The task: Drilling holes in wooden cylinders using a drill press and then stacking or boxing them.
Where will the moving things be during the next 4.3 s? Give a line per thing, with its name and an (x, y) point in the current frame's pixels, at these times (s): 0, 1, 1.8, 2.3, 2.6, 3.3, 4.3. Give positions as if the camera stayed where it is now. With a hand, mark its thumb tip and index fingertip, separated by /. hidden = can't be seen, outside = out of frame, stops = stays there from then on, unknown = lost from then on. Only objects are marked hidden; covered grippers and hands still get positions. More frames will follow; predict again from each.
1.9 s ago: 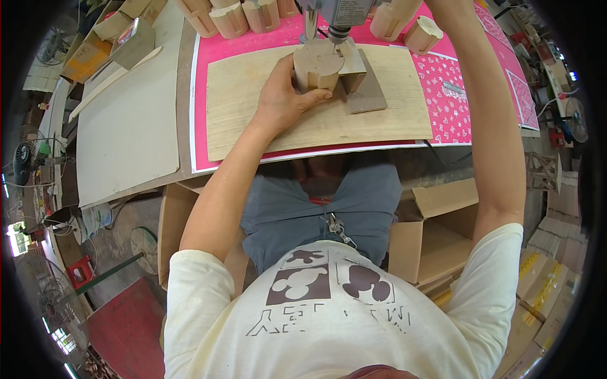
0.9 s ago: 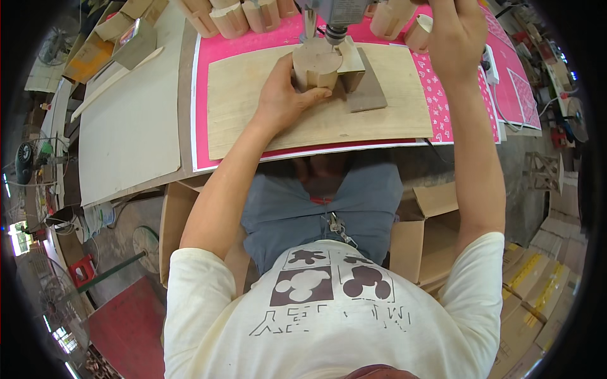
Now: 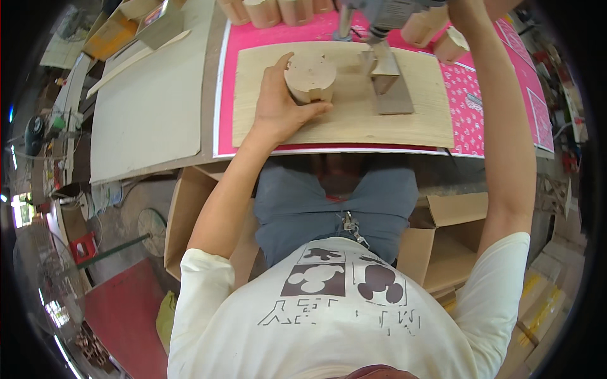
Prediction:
notched wooden cylinder: (310, 77) (250, 67) (198, 16) (211, 31) (223, 46) (300, 155) (275, 172)
left hand: (327, 103)/(294, 55) (274, 89)/(239, 54) (226, 28)/(187, 5) (243, 49)/(197, 21) (257, 66)/(197, 34) (313, 192)/(257, 155) (293, 209)/(244, 150)
right hand: outside (376, 144)/(374, 141) (342, 186)/(338, 183) (337, 190)/(334, 186) (333, 189)/(330, 183) (316, 173)/(327, 115) (293, 192)/(286, 139)

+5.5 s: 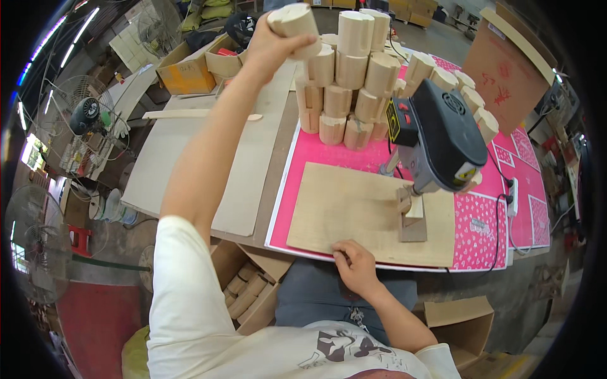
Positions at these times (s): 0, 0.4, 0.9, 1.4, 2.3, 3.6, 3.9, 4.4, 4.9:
notched wooden cylinder: (296, 29) (327, 21) (330, 24) (329, 24) hidden hidden hidden hidden hidden
notched wooden cylinder: hidden hidden hidden hidden (275, 290) (258, 276) stops
left hand: (315, 39)/(286, 16) (337, 29)/(322, 3) (338, 43)/(327, 22) (335, 47)/(323, 27) (272, 294)/(265, 286) (258, 293)/(237, 271) (245, 288)/(241, 269) (227, 282)/(241, 272) (227, 282)/(248, 272)
right hand: (337, 253)/(334, 248) (339, 253)/(335, 249) (338, 254)/(335, 250) (338, 253)/(335, 249) (326, 292)/(319, 290) (292, 301)/(285, 298) (290, 299)/(283, 298) (258, 292)/(255, 274) (247, 296)/(238, 271)

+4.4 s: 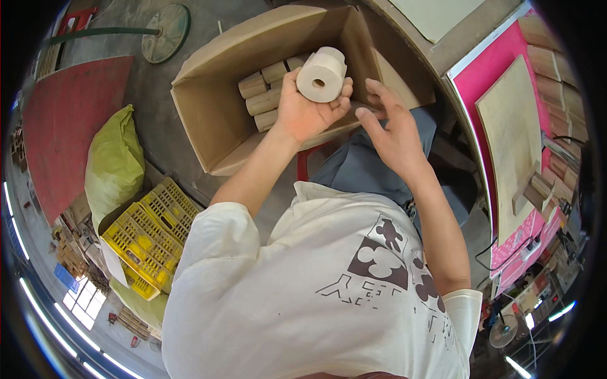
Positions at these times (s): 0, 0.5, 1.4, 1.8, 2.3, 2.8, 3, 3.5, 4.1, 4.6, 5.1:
notched wooden cylinder: (322, 75) (327, 82) (333, 81) (323, 91) (340, 97) (380, 100) (450, 109) (527, 149) (527, 151) stops
left hand: (300, 67)/(337, 67) (305, 69)/(342, 72) (312, 132)/(306, 125) (333, 106)/(293, 60) (352, 126)/(325, 57) (369, 137)/(371, 58) (434, 148)/(444, 50) (513, 164)/(530, 128) (512, 170)/(533, 134) (517, 168)/(538, 137) (518, 165)/(539, 139)
right hand: (362, 114)/(369, 84) (326, 106)/(338, 63) (337, 100)/(355, 68) (335, 132)/(351, 80) (321, 137)/(349, 73) (367, 149)/(409, 75) (433, 160)/(486, 116) (505, 213)/(514, 212) (507, 195)/(519, 198) stops

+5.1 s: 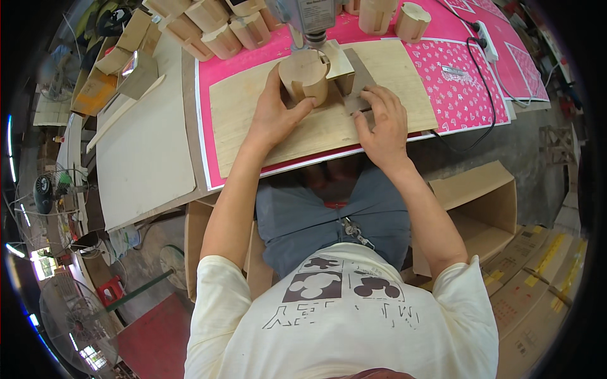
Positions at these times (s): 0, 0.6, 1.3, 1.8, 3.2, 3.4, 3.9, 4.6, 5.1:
left hand: (314, 101)/(289, 63) (315, 103)/(291, 64) (313, 103)/(287, 67) (310, 104)/(288, 66) (302, 126)/(290, 91) (305, 128)/(288, 89) (319, 109)/(286, 65) (313, 100)/(286, 63) (314, 102)/(289, 63)
right hand: (359, 114)/(365, 94) (352, 106)/(359, 86) (351, 106)/(357, 87) (351, 106)/(357, 86) (382, 113)/(386, 89) (384, 111)/(388, 87) (371, 107)/(378, 88) (352, 107)/(362, 87) (353, 108)/(362, 89)

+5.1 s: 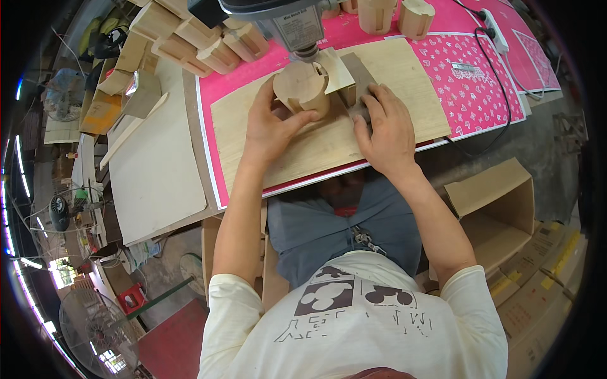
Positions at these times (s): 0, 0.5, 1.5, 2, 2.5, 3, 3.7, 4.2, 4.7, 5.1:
notched wooden cylinder: (302, 89) (297, 90) (298, 90) (300, 89) (303, 88) (307, 87) (310, 86) (304, 89) (289, 97) (285, 100)
left hand: (317, 115)/(288, 75) (312, 115)/(284, 72) (314, 116)/(285, 72) (318, 116)/(288, 72) (324, 115)/(293, 74) (325, 116)/(294, 73) (327, 113)/(296, 72) (320, 116)/(289, 76) (316, 124)/(286, 89) (313, 127)/(285, 94)

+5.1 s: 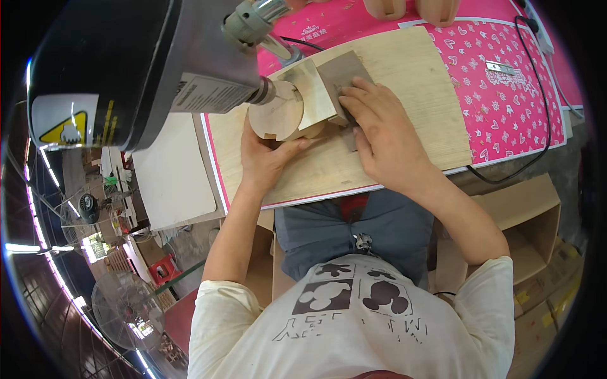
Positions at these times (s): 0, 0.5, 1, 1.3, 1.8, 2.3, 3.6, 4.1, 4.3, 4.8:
notched wooden cylinder: (277, 112) (293, 103) (303, 96) (304, 95) (303, 96) hidden (274, 126) (282, 119) (283, 119) (291, 105)
drill press feed handle: (283, 5) hidden hidden hidden (253, 67) outside hidden hidden hidden hidden
left hand: (309, 142)/(278, 103) (317, 133)/(283, 92) (324, 129)/(289, 86) stops
right hand: (362, 129)/(348, 99) (373, 69)/(364, 46) unknown

